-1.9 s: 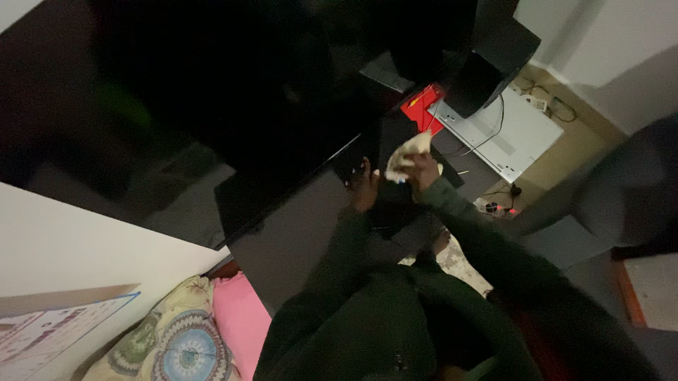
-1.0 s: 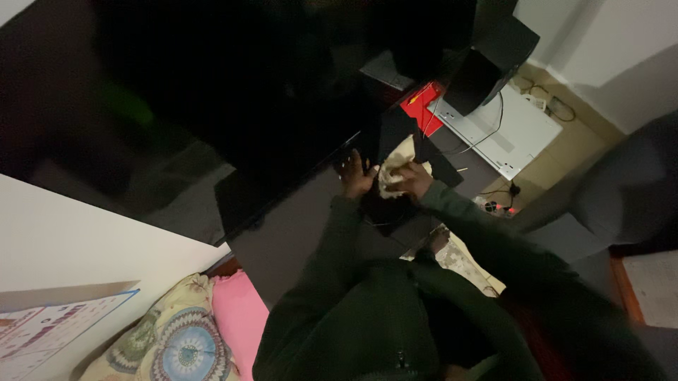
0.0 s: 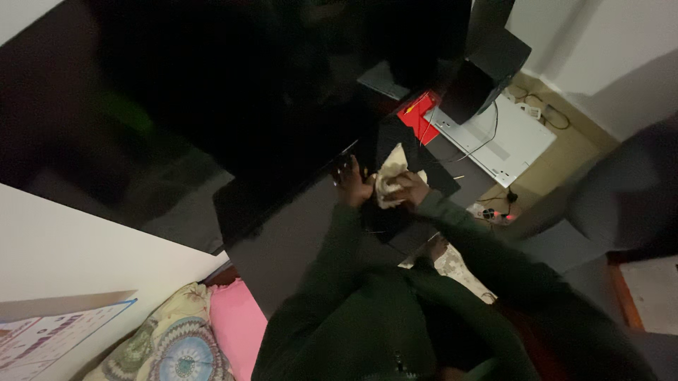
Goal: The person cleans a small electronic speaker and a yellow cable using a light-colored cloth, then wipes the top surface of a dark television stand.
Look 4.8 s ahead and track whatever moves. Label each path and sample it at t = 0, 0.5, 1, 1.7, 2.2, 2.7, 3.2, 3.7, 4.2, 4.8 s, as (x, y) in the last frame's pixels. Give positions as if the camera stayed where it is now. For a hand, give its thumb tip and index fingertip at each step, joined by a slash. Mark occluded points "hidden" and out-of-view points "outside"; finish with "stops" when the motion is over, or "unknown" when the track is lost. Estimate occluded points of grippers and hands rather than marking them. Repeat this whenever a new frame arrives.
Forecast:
light beige cloth: (393, 176) (395, 168) (430, 191) (416, 211) (421, 204) (429, 199) (427, 186) (428, 178) (474, 150) (376, 185)
small black speaker: (395, 162) (393, 160) (392, 160) (390, 171) (388, 177) (391, 183) (388, 167) (389, 162) (388, 159) (377, 156)
left hand: (377, 175)/(350, 153) (378, 169)/(350, 146) (363, 174)/(356, 161) (361, 176)/(376, 186) (367, 173)/(366, 175) (358, 157)/(363, 152) (380, 179)/(362, 137) (388, 197)/(361, 136) (393, 191)/(358, 139) (378, 195)/(347, 142)
right hand: (394, 197)/(382, 192) (403, 188)/(385, 185) (425, 189)/(417, 180) (411, 187)/(404, 185) (420, 176)/(414, 178) (425, 173)/(421, 170) (425, 157)/(422, 158) (435, 146)/(433, 144) (487, 147)/(489, 137) (378, 189)/(365, 183)

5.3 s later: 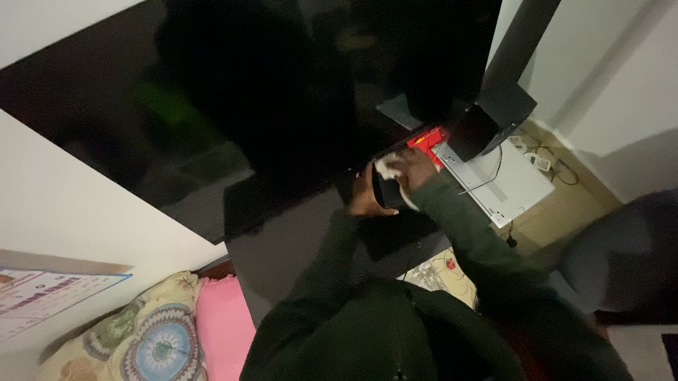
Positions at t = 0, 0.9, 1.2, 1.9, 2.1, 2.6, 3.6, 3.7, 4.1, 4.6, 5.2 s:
light beige cloth: (391, 169) (387, 199) (378, 169) (404, 174) (398, 160) (401, 178) (397, 158) (405, 156) (438, 199) (455, 203) (449, 193)
small black speaker: (394, 183) (395, 182) (392, 187) (394, 187) (393, 188) (393, 188) (392, 188) (394, 188) (390, 175) (382, 172) (412, 177)
left hand: (395, 210)/(373, 160) (394, 215)/(370, 162) (393, 216)/(371, 165) (391, 217)/(367, 164) (391, 217)/(367, 164) (390, 217)/(367, 164) (387, 218)/(363, 166) (391, 217)/(367, 164) (394, 201)/(359, 160) (341, 169)/(359, 179) (347, 187)/(385, 199)
right hand: (396, 177)/(390, 166) (401, 205)/(383, 202) (389, 171)/(375, 164) (416, 176)/(404, 175) (410, 165)/(398, 158) (416, 177)/(399, 174) (410, 160)/(395, 153) (415, 162)/(402, 154) (441, 193)/(438, 181) (455, 183)/(452, 177) (454, 172)/(445, 172)

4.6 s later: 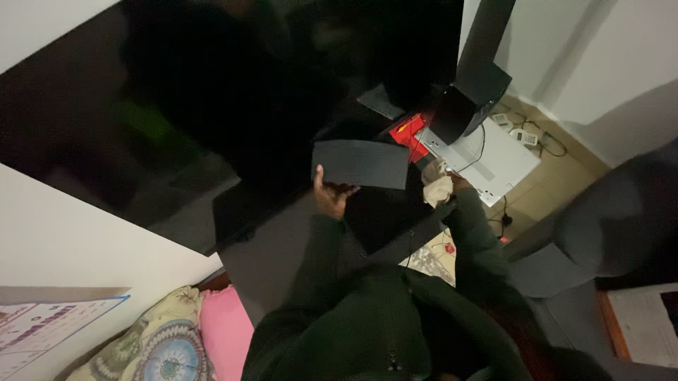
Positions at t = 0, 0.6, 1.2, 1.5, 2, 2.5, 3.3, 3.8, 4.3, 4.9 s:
light beige cloth: (436, 185) (429, 176) (427, 192) (424, 198) (417, 197) (412, 194) (376, 185) (348, 182) (353, 181) (351, 174)
small black speaker: (360, 165) (391, 165) (383, 185) (382, 191) (375, 191) (371, 188) (366, 178) stops
left hand: (319, 168)/(339, 175) (328, 185)/(368, 191) (348, 201)/(384, 197) (348, 209)/(380, 202) (347, 212)/(389, 216) (327, 194)/(316, 188) (372, 201)/(336, 166) (371, 189)/(362, 172) (370, 195)/(350, 162) (371, 194)/(352, 162)
right hand: (434, 165)/(430, 160) (431, 155)/(423, 156) (426, 172)/(424, 158) (425, 176)/(422, 163) (417, 175)/(415, 165) (410, 173)/(410, 165) (377, 181)/(379, 169) (351, 190)/(346, 177) (359, 191)/(353, 178) (355, 181)/(350, 168)

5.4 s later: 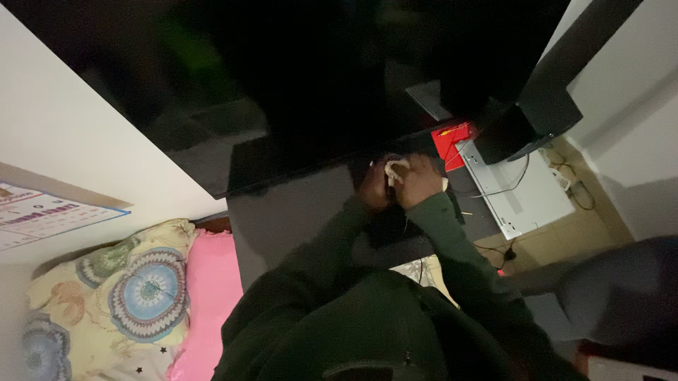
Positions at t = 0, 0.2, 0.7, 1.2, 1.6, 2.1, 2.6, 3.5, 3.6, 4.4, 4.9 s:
light beige cloth: (395, 171) (415, 173) (406, 159) (408, 163) (428, 171) (427, 171) (408, 167) (423, 170) (423, 172) (402, 189) (429, 182)
small black speaker: (409, 175) (408, 177) (409, 177) (416, 180) stops
left hand: (404, 191)/(401, 160) (405, 199)/(391, 155) (411, 203)/(398, 155) (417, 203)/(408, 161) (415, 206)/(401, 161) (412, 205)/(404, 161) (413, 198)/(413, 175) (416, 205)/(403, 161) (415, 201)/(405, 160) (412, 193)/(410, 170) (413, 203)/(400, 158)
right hand: (396, 182)/(396, 165) (416, 182)/(416, 167) (409, 164)/(402, 152) (414, 169)/(410, 158) (425, 176)/(428, 163) (424, 180)/(422, 168) (410, 178)/(405, 166) (422, 171)/(424, 159) (419, 180)/(424, 166) (401, 201)/(400, 184) (422, 190)/(426, 180)

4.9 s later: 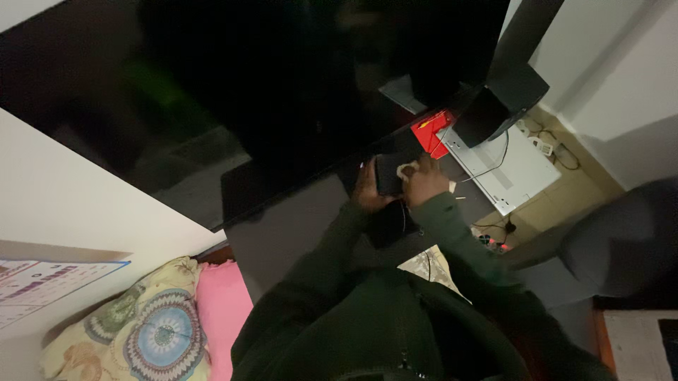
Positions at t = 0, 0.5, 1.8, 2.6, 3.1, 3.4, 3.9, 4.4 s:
light beige cloth: (408, 171) (407, 158) (401, 178) (407, 180) (403, 180) (430, 201) (430, 189) (424, 173)
left hand: (399, 195)/(378, 154) (398, 194)/(378, 155) (393, 194)/(381, 157) (392, 194)/(376, 154) (386, 196)/(372, 151) (393, 197)/(370, 149) (409, 200)/(398, 138) (403, 198)/(399, 150)
right hand: (403, 181)/(405, 171) (407, 163)/(409, 152) (400, 182)/(402, 174) (405, 186)/(401, 179) (400, 189)/(401, 178) (428, 185)/(429, 176) (427, 186)/(431, 177) (425, 179)/(432, 160)

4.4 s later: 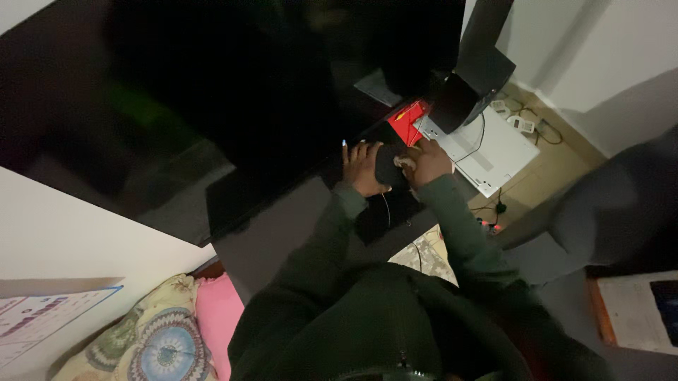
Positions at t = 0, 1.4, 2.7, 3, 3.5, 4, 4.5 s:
light beige cloth: (406, 163) (425, 180) (426, 176) (409, 171) (407, 161) (419, 149) (405, 147)
right hand: (407, 169)/(411, 149) (418, 192)/(417, 180) (423, 182)/(425, 168) (408, 171)/(409, 161) (403, 162)/(403, 156) (414, 155)/(414, 143) (406, 149)/(402, 141)

